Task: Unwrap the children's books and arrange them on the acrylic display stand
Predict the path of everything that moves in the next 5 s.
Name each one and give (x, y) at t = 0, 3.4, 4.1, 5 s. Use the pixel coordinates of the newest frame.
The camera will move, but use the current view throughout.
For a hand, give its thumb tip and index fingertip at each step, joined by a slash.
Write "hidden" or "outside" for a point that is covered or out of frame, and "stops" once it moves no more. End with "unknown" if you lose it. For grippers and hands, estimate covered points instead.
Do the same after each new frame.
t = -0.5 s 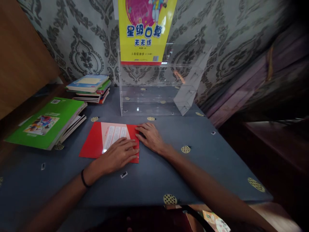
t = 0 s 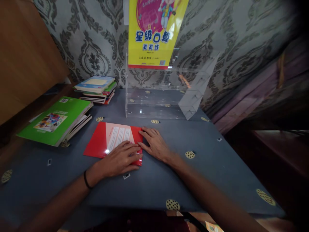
red children's picture puzzle book: (115, 142) (123, 140) (126, 153) (128, 154)
left hand: (139, 167)/(142, 156) (104, 117)/(104, 117) (106, 128)/(110, 125) (103, 126)/(108, 122)

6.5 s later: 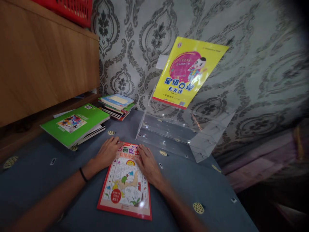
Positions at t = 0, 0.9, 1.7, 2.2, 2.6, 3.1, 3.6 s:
left hand: (117, 151)/(122, 145) (115, 147)/(122, 146) (115, 146)/(122, 145) (118, 148)/(124, 145) (138, 157)/(140, 150) (145, 159)/(147, 153) (143, 161)/(147, 159)
right hand: (134, 157)/(134, 147) (144, 154)/(140, 150) (148, 163)/(143, 157) (149, 162)/(143, 159) (150, 163)/(143, 160) stops

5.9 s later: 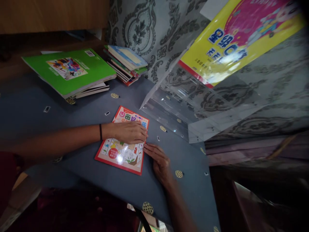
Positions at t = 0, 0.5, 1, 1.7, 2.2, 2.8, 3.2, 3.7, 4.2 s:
left hand: (143, 141)/(143, 145) (143, 149)/(142, 148) unknown
right hand: (152, 153)/(141, 148) (151, 161)/(141, 152) (151, 171)/(140, 161) (147, 183)/(137, 171) (130, 189)/(135, 169) (124, 189)/(129, 170) (121, 186)/(124, 167) (107, 182)/(105, 161) (97, 175)/(97, 153)

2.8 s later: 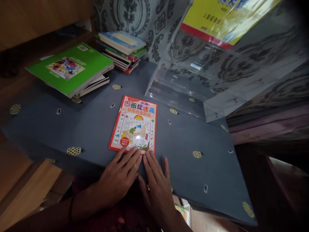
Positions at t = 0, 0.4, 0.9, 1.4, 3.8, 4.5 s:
red children's picture puzzle book: (135, 124) (135, 126) (133, 126) (136, 127) (164, 100) (161, 94)
left hand: (136, 171)/(143, 158) (131, 169)/(137, 156) (116, 163)/(121, 150) (107, 145)/(114, 137) (145, 89)/(149, 82) (141, 82)/(142, 81)
right hand: (141, 173)/(142, 155) (137, 171)/(136, 153) (123, 169)/(118, 150) (113, 163)/(109, 144) unknown

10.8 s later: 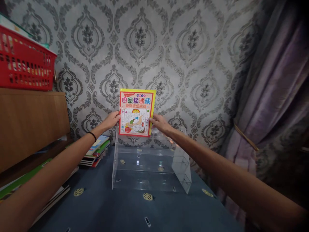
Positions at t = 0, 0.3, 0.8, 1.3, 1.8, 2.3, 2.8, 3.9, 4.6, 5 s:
left hand: (122, 116)/(121, 119) (122, 116)/(122, 119) (122, 115)/(121, 118) (113, 117)/(113, 119) (98, 170)/(100, 169) (85, 188)/(88, 190) (83, 192)/(87, 194) (24, 218)/(18, 198) (22, 224)/(17, 205) outside

